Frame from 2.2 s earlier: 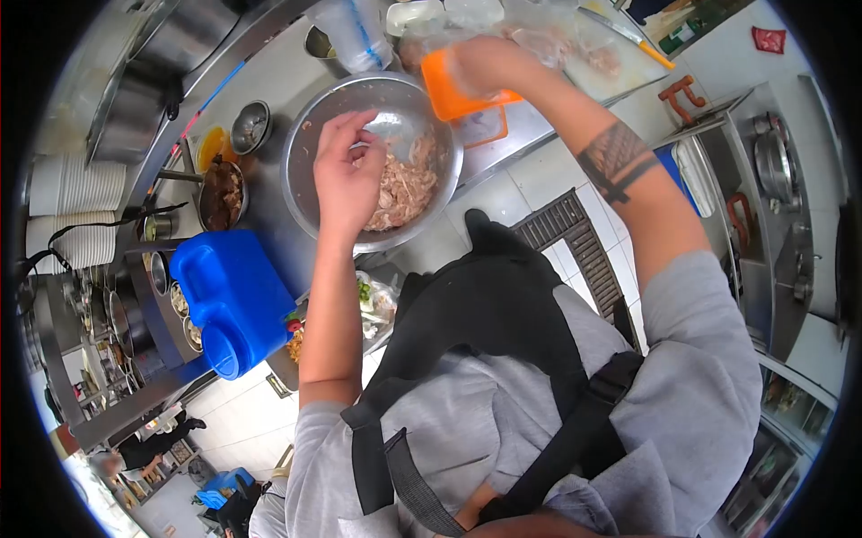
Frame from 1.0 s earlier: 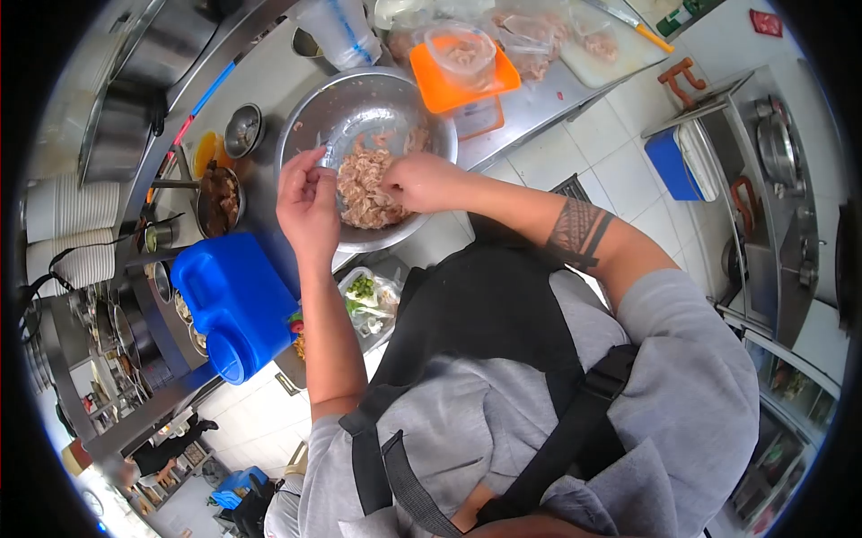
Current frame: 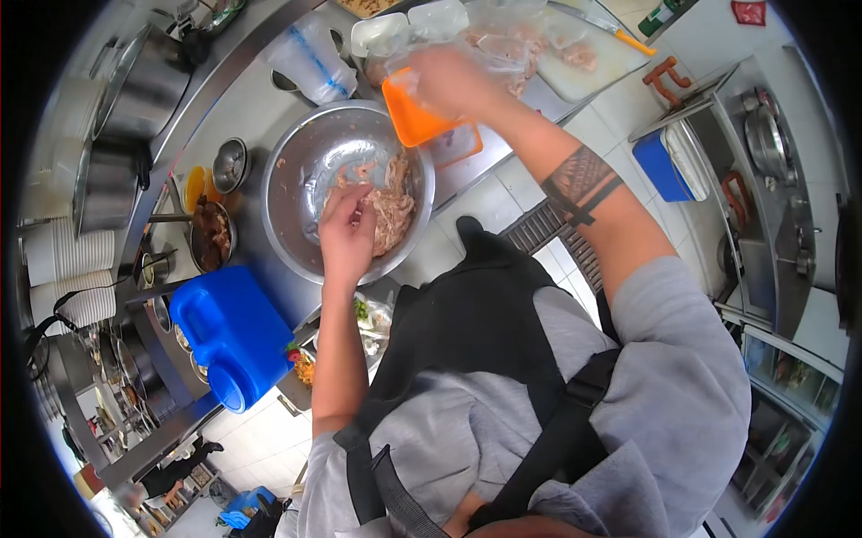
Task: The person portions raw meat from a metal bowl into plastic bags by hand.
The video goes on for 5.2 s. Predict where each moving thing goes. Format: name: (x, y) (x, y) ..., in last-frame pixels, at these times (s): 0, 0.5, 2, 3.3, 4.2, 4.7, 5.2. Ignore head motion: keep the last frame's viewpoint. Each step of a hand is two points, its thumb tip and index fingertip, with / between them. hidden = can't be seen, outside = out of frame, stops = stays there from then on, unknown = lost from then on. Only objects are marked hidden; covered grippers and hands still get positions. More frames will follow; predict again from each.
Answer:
clear plastic bag: (428, 86) (564, 38) (560, 56) stops
clear plastic bag: hidden hidden hidden (314, 250) (325, 243) (281, 268) (289, 233)
left hand: (368, 208)/(371, 187) (328, 234)/(327, 216) (225, 59)/(230, 50) (295, 257)/(304, 240) (327, 269)/(319, 254) (284, 290)/(271, 279) (280, 261)/(269, 234)
right hand: (415, 89)/(412, 68) (560, 5)/(561, 5) (384, 248)/(388, 249) (333, 274)/(329, 271) (340, 201)/(336, 200) (326, 226)/(321, 201) (313, 187)/(296, 179)

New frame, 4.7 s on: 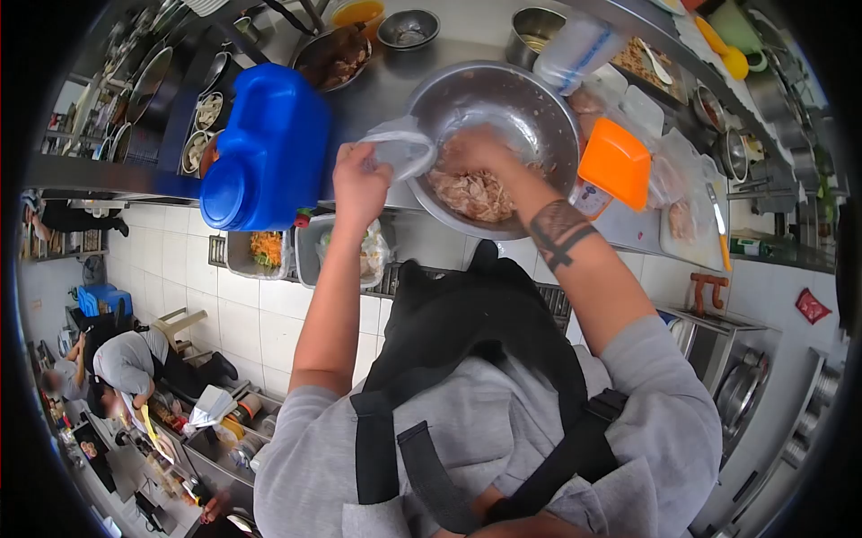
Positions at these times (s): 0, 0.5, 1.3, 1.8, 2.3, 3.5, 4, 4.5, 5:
clear plastic bag: (401, 148) (446, 132) (487, 132) (438, 118) (467, 134) (461, 123) (461, 129) (478, 121) (618, 118)
handful of raw meat: hidden (507, 121) (497, 138) hidden hidden hidden hidden hidden hidden
strip of raw meat: hidden hidden hidden hidden hidden hidden (535, 73) (481, 105) hidden
left hand: (383, 166)/(380, 146) (414, 142)/(425, 114) (493, 153)/(489, 127) (426, 117)/(432, 82) (475, 138)/(483, 101) (457, 119)/(462, 73) (469, 126)/(457, 88) (469, 113)/(484, 71) (614, 117)/(629, 76)
right hand: (448, 155)/(461, 134) (515, 130)/(503, 107) (507, 137)/(500, 126) (470, 159)/(475, 150) (494, 135)/(485, 119) (470, 134)/(480, 118) (554, 72)/(546, 72) (494, 114)/(494, 110) (513, 205)/(516, 205)

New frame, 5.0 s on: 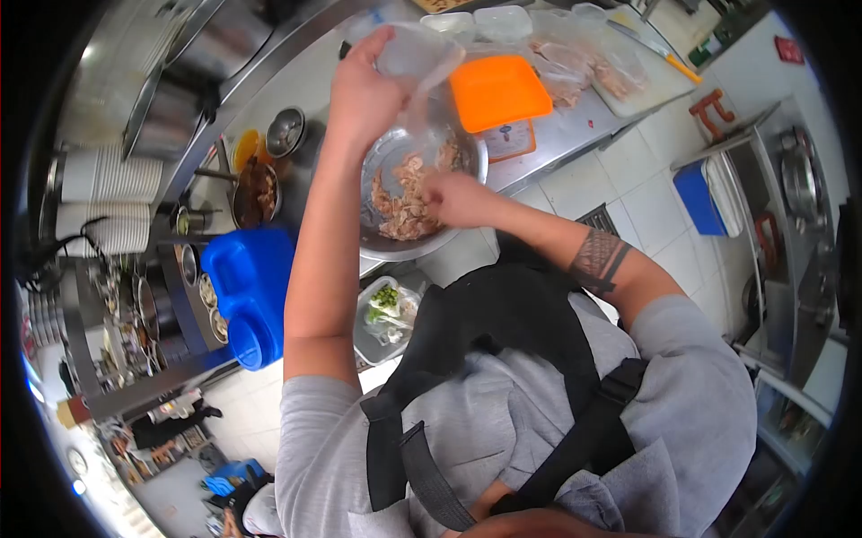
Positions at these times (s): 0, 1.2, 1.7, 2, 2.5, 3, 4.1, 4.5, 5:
clear plastic bag: (420, 74) (484, 89) (571, 72) (591, 81) (589, 96) stops
clear plastic bag: hidden hidden hidden hidden hidden hidden (358, 222) (345, 204) (318, 213)
left hand: (407, 82)/(393, 38) (505, 94)/(468, 68) (573, 51)/(600, 33) (591, 63)/(614, 54) (360, 34)/(346, 37) (278, 42)/(279, 34) (335, 219)/(348, 213) (337, 220)/(330, 211) (315, 238)/(306, 212)
right hand: (432, 204)/(436, 201) (436, 222)/(435, 222) (446, 229)/(439, 226) (447, 227)/(441, 226) (437, 219)/(440, 219) (437, 220)/(440, 219) (365, 212)/(366, 210) (353, 214)/(356, 208) (371, 210)/(363, 191)

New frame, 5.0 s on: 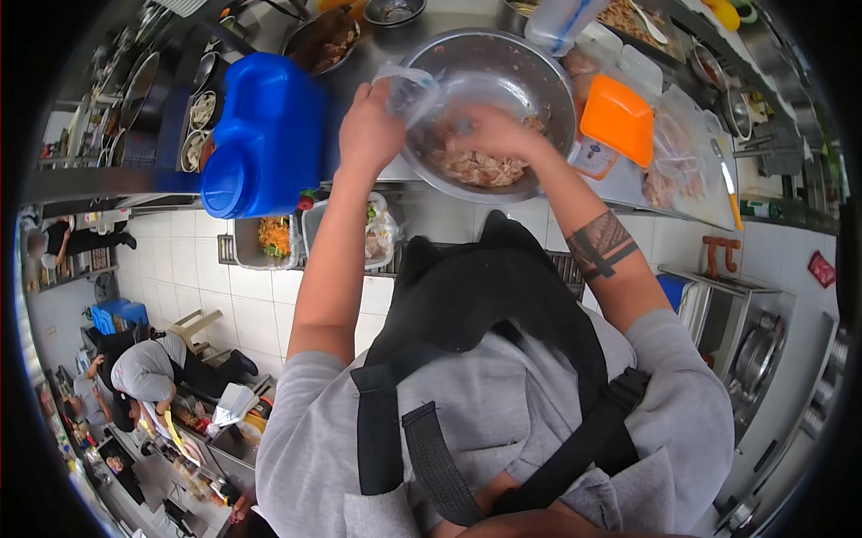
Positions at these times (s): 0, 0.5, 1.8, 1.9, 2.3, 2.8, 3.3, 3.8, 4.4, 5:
clear plastic bag: (408, 94) (430, 98) (448, 106) (450, 105) (455, 94) (448, 97) (434, 98) (482, 81) (655, 95) (645, 116)
left hand: (387, 115)/(395, 85) (405, 113)/(416, 87) (439, 109)/(444, 71) (440, 112)/(446, 74) (445, 92)/(437, 60) (439, 92)/(432, 58) (426, 87)/(428, 54) (472, 85)/(477, 48) (645, 80)/(646, 56) (637, 101)/(633, 89)
right hand: (451, 128)/(451, 107) (509, 120)/(493, 95) (497, 133)/(494, 129) (486, 103)/(479, 96) (473, 108)/(476, 101) (460, 144)/(458, 132) (492, 48)/(494, 45) (499, 86)/(499, 78) (505, 178)/(505, 178) (510, 185)/(507, 185)

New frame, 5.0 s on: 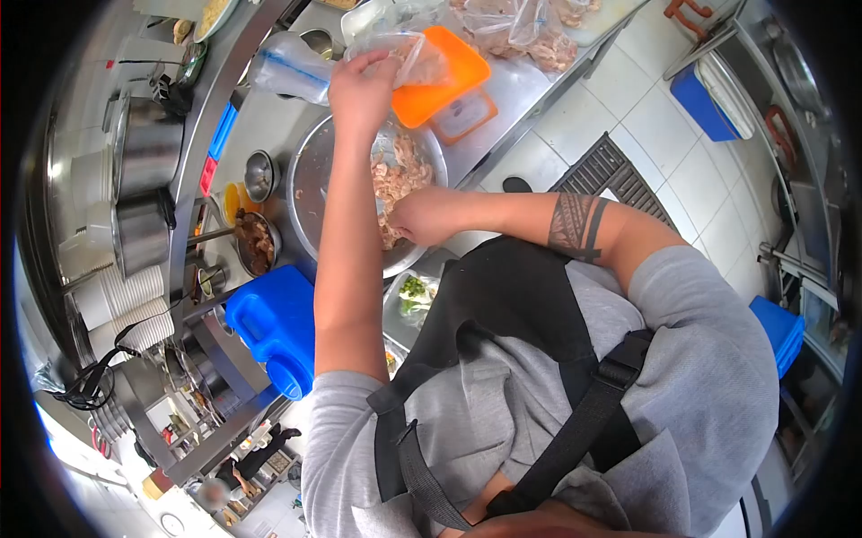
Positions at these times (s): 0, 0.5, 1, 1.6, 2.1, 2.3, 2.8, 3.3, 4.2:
clear plastic bag: (411, 62) (392, 71) (363, 121) (363, 121) (376, 90) (384, 89) (388, 90) (469, 37) (519, 66)
handful of raw meat: hidden hidden (374, 188) (322, 148) (367, 85) hidden hidden hidden hidden
left hand: (391, 64)/(384, 54) (371, 79)/(356, 54) (305, 130)/(296, 106) (325, 150)/(320, 136) (351, 101)/(344, 90) (359, 105)/(345, 96) (400, 114)/(352, 92) outside/(447, 5) (305, 94)/(304, 91)
right hand: (410, 231)/(412, 230) (416, 213)/(406, 207) (382, 181)/(369, 177) (312, 140)/(308, 136) (363, 77)/(356, 63) (357, 55)/(355, 56) (505, 14)/(493, 8) (630, 23)/(618, 14) (460, 147)/(454, 148)

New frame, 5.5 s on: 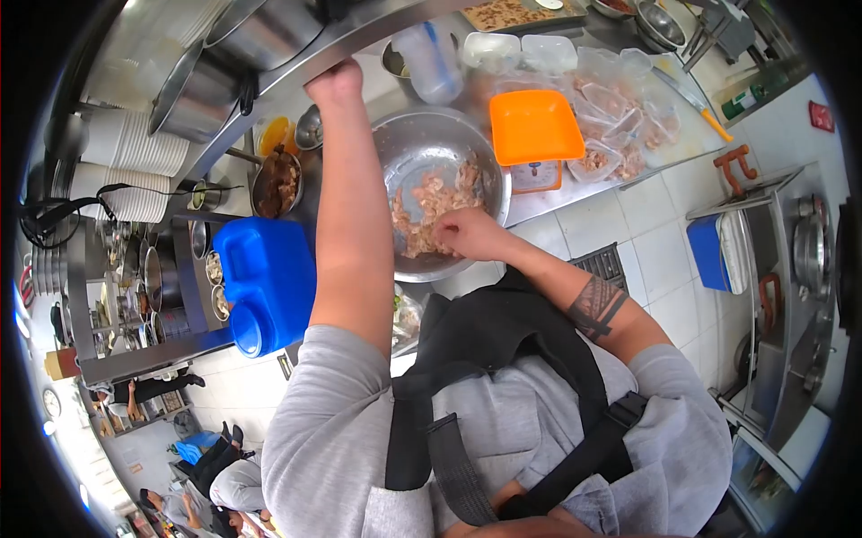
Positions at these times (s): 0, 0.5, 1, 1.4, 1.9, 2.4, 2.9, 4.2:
clear plastic bag: hidden (327, 161) (356, 207) (393, 223) (385, 202) (355, 213) (385, 201) (372, 213)
handful of raw meat: hidden hidden hidden hidden hidden (417, 219) (414, 198) hidden
left hand: (299, 50)/(306, 36) (289, 162)/(293, 159) (352, 214)/(329, 190) (377, 226)/(388, 216) (369, 237)/(368, 226) (353, 236)/(338, 216) (372, 225)/(368, 197) (370, 208)/(355, 192)
right hand: (441, 235)/(439, 239) (432, 207)/(421, 199) (369, 216)/(365, 211) (399, 217)/(398, 215) (404, 193)/(411, 190) (420, 237)/(413, 207) (414, 193)/(389, 183) (438, 230)/(423, 218)

